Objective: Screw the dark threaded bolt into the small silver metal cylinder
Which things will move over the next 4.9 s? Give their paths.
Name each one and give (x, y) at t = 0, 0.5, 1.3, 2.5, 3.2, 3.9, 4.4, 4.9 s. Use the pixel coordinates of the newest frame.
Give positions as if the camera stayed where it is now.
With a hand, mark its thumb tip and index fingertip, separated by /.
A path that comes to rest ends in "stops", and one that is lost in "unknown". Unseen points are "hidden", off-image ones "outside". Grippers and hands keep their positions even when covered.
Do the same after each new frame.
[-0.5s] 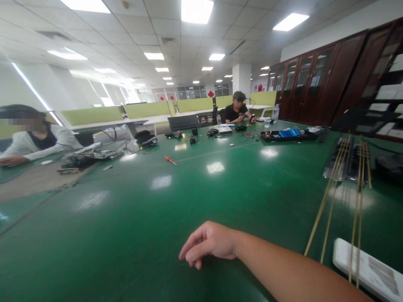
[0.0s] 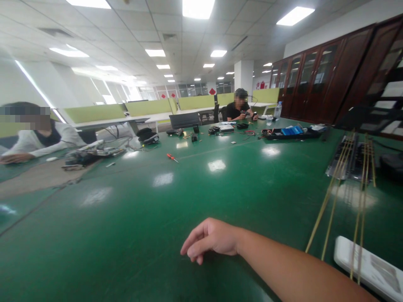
right hand: (187, 259)/(182, 256) (189, 253)/(185, 239) (190, 256)/(185, 248) (187, 256)/(187, 251) (188, 256)/(188, 251) stops

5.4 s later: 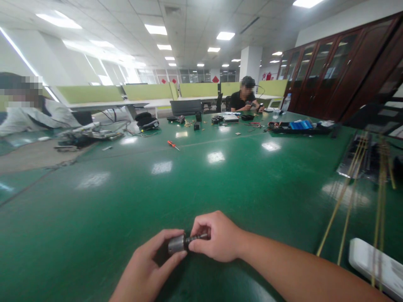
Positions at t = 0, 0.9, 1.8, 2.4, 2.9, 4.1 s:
small silver metal cylinder: (176, 244) (175, 246) (172, 246) (171, 244) (170, 244) (166, 242)
dark threaded bolt: (196, 238) (194, 238) (192, 238) (190, 236) (189, 236) (184, 232)
left hand: (185, 252)/(183, 235) (183, 252)/(181, 237) (182, 252)/(178, 236) (181, 252)/(177, 235) (180, 251)/(176, 234) (178, 248)/(173, 232)
right hand: (190, 249)/(194, 244) (191, 248)/(193, 243) (191, 247)/(194, 242) (189, 244)/(194, 240) (191, 242)/(196, 238) (192, 231)/(200, 227)

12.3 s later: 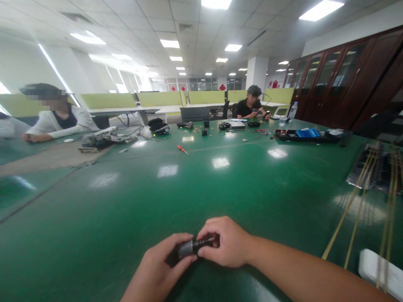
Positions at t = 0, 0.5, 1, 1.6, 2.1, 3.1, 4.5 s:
right hand: (200, 256)/(197, 245) (200, 254)/(199, 247) (200, 254)/(200, 247) (200, 254)/(201, 248) (201, 253)/(202, 247) (201, 251)/(203, 246) (203, 248)/(206, 244)

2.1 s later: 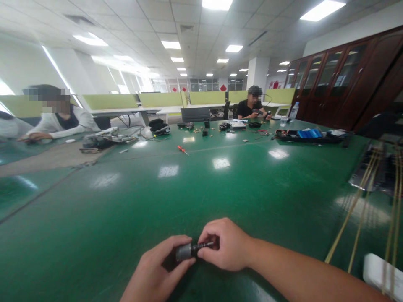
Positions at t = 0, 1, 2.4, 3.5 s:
small silver metal cylinder: (183, 253) (182, 252) (180, 250) (176, 247)
dark threaded bolt: (203, 246) (201, 245) (199, 243) (196, 242)
left hand: (190, 258)/(191, 244) (189, 257)/(190, 242) (188, 254)/(188, 241) (185, 251)/(183, 236)

